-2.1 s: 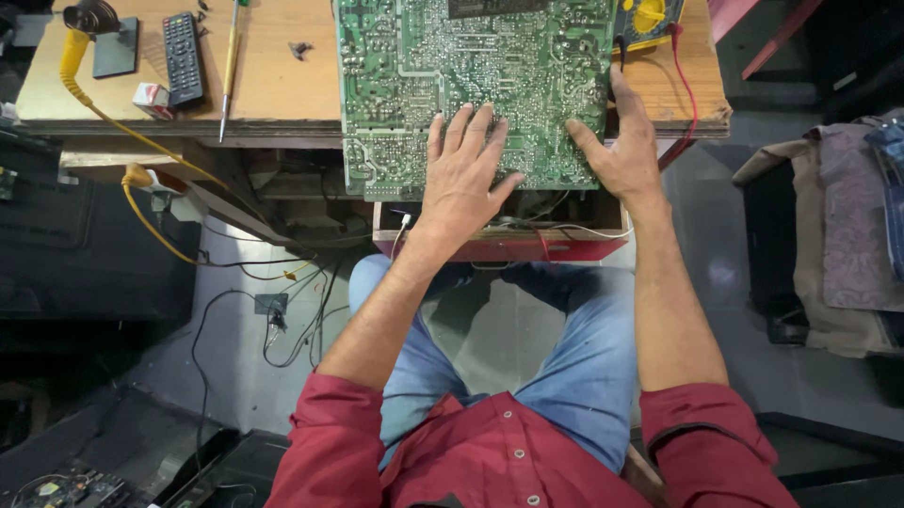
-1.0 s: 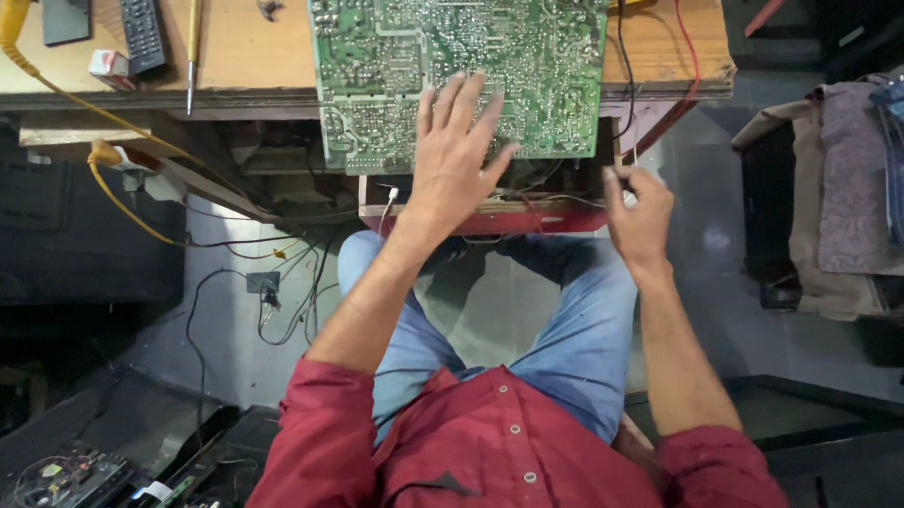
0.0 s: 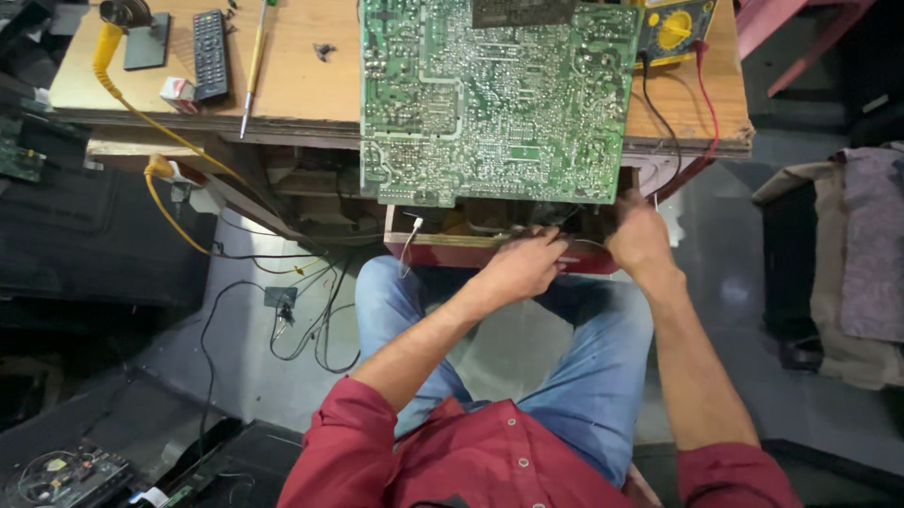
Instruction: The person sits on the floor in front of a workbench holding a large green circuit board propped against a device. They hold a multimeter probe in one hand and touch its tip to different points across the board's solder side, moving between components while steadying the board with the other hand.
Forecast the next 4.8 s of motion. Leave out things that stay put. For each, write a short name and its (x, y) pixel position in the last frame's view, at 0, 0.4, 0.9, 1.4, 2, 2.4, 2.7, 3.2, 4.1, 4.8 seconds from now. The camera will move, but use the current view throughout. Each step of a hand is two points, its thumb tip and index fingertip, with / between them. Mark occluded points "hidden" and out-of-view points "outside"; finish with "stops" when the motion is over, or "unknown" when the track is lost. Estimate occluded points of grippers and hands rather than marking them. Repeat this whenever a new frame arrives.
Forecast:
red and grey multimeter probe: hidden hidden (603, 282) (622, 301) (661, 212) (650, 182) (649, 176) (655, 164) (640, 159) (637, 159)
left hand: (558, 267)/(566, 243) (542, 256)/(553, 250) (621, 331)/(654, 306) (608, 325)/(635, 299) (535, 217)/(531, 224) (525, 211)/(527, 214) (535, 227)/(524, 233) (556, 208)/(550, 112) (536, 218)/(542, 130) (538, 217)/(543, 134)
right hand: (601, 222)/(603, 197) (619, 242)/(629, 223) (563, 309)/(568, 275) (561, 302)/(570, 297) (644, 188)/(651, 185) (628, 163)/(637, 145) (625, 154)/(630, 141) (631, 145)/(634, 137) (613, 138)/(622, 128) (609, 139)/(620, 127)

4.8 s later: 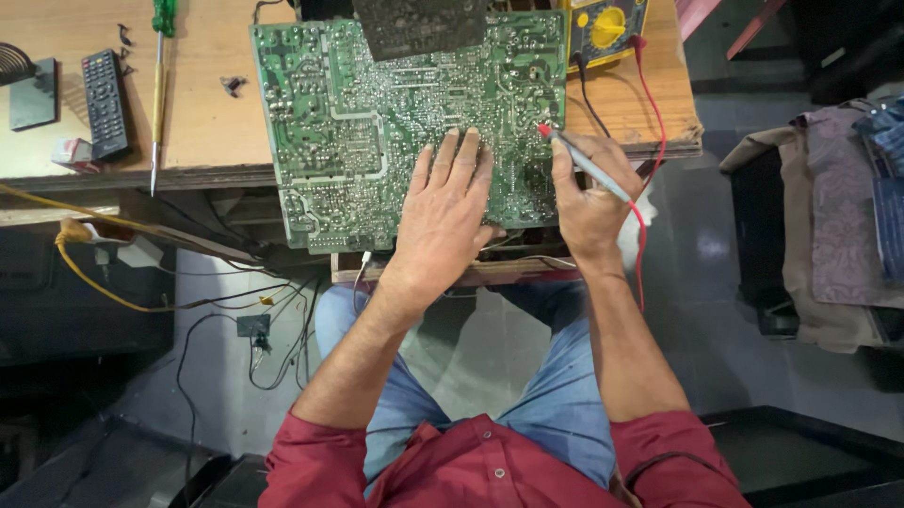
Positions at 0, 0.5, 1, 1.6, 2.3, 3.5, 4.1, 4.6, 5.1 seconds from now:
left hand: (494, 233)/(487, 148) (494, 234)/(486, 148) (495, 233)/(486, 150) (496, 232)/(496, 152) (497, 235)/(483, 160) (504, 238)/(504, 232) stops
right hand: (556, 147)/(566, 134) (557, 146)/(565, 135) (557, 149)/(565, 137) (560, 150)/(566, 144) (556, 152)/(565, 143) (553, 152)/(563, 142) (551, 154)/(562, 143) (572, 156)/(575, 150) (564, 158)/(572, 151)

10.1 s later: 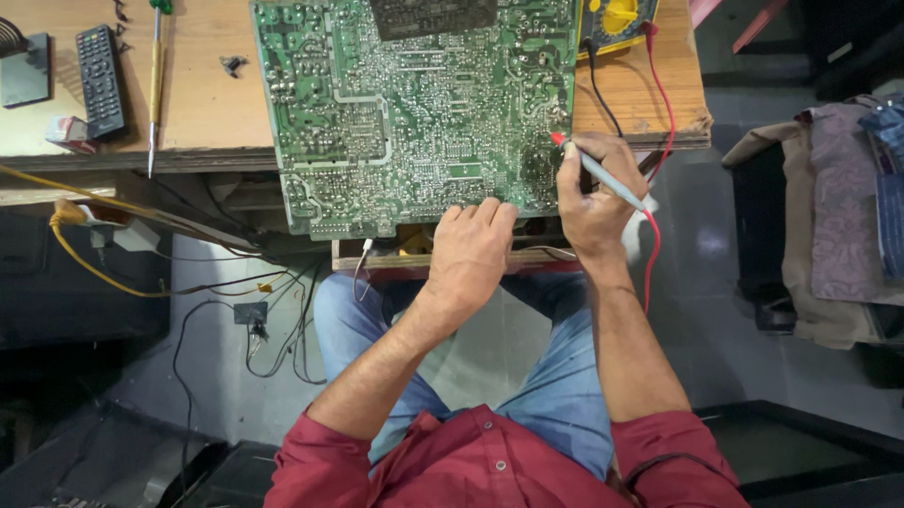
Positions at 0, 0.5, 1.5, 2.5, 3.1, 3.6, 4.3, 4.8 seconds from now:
red and grey multimeter probe: (602, 174) (581, 184) (577, 181) (587, 173) (483, 261) (450, 275) (442, 238) (439, 228)
left hand: (505, 231)/(508, 222) (507, 231)/(508, 223) (506, 230)/(507, 224) (512, 229)/(515, 222) (425, 253)/(430, 251) (399, 238)/(399, 230) (413, 225)/(409, 211) (414, 227)/(402, 203)
right hand: (570, 151)/(577, 142) (551, 161)/(560, 153) (552, 157)/(561, 145) (561, 147)/(568, 138) (455, 238)/(457, 225) (421, 253)/(421, 237) (419, 219)/(419, 203) (417, 211)/(413, 195)

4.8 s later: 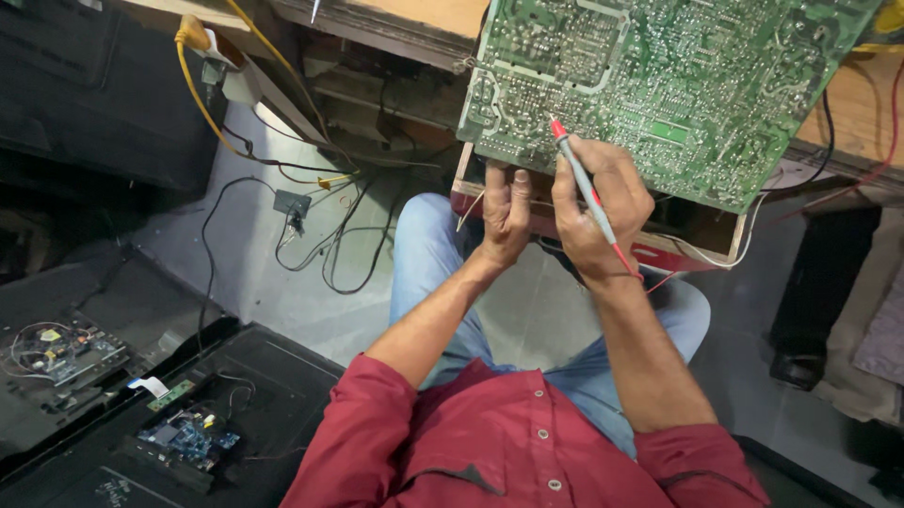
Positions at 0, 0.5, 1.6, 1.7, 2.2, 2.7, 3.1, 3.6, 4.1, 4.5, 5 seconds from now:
red and grey multimeter probe: (585, 183) (575, 184) (546, 182) (545, 181) (546, 180) (547, 180) (547, 180) (551, 178) (553, 179) (643, 216) outside
left hand: (524, 172)/(520, 142) (529, 171)/(532, 140) (508, 169)/(521, 147) (507, 169)/(517, 147) (505, 172)/(517, 146) (504, 171)/(517, 148) (505, 170)/(517, 147) (506, 169)/(517, 149) (507, 170)/(518, 147) (511, 167)/(522, 152) (508, 162)/(518, 143)
right hand: (564, 157)/(575, 139) (555, 160)/(565, 145) (530, 164)/(539, 142) (528, 166)/(537, 144) (528, 163)/(538, 140) (527, 160)/(539, 137) (528, 162)/(537, 139) (531, 159)/(543, 136) (533, 160)/(543, 139) (636, 182)/(637, 167) (890, 46)/outside

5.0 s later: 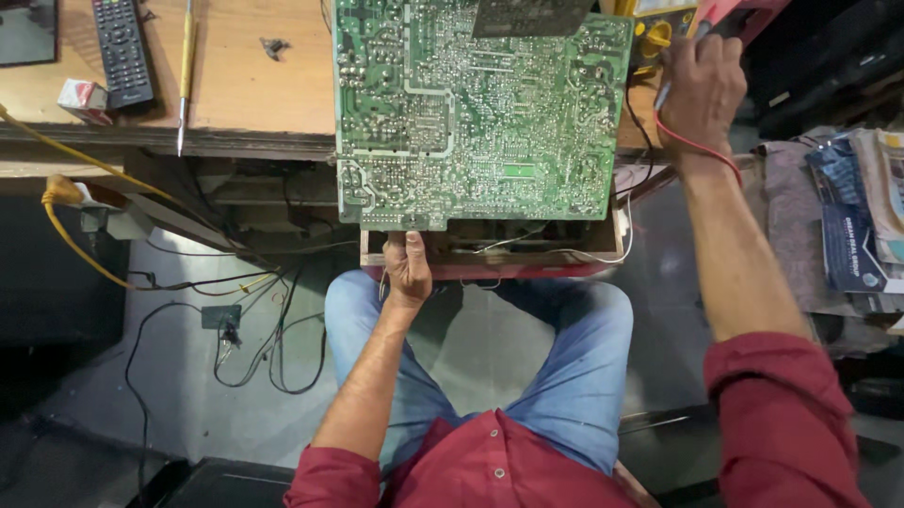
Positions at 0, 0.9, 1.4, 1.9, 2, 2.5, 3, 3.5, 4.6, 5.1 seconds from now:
red and grey multimeter probe: (684, 59) (678, 42) (715, 81) (466, 228) (465, 226) (460, 223) (445, 223) (438, 223) (445, 227) (453, 224)
left hand: (413, 224)/(418, 204) (411, 226)/(420, 212) (427, 221)/(431, 203) (435, 216)/(435, 192) (436, 217)/(436, 193) (436, 211)/(440, 190) (425, 209)/(431, 189) (410, 211)/(421, 191) (416, 211)/(431, 201) (429, 211)/(433, 190)
right hand: (671, 62)/(677, 51) (663, 65)/(667, 49) (683, 64)/(700, 39) (449, 214)/(451, 189) (443, 212)/(447, 189) (440, 208)/(440, 190) (430, 214)/(428, 196) (419, 216)/(416, 193) (424, 216)/(425, 195) (432, 208)/(434, 191)

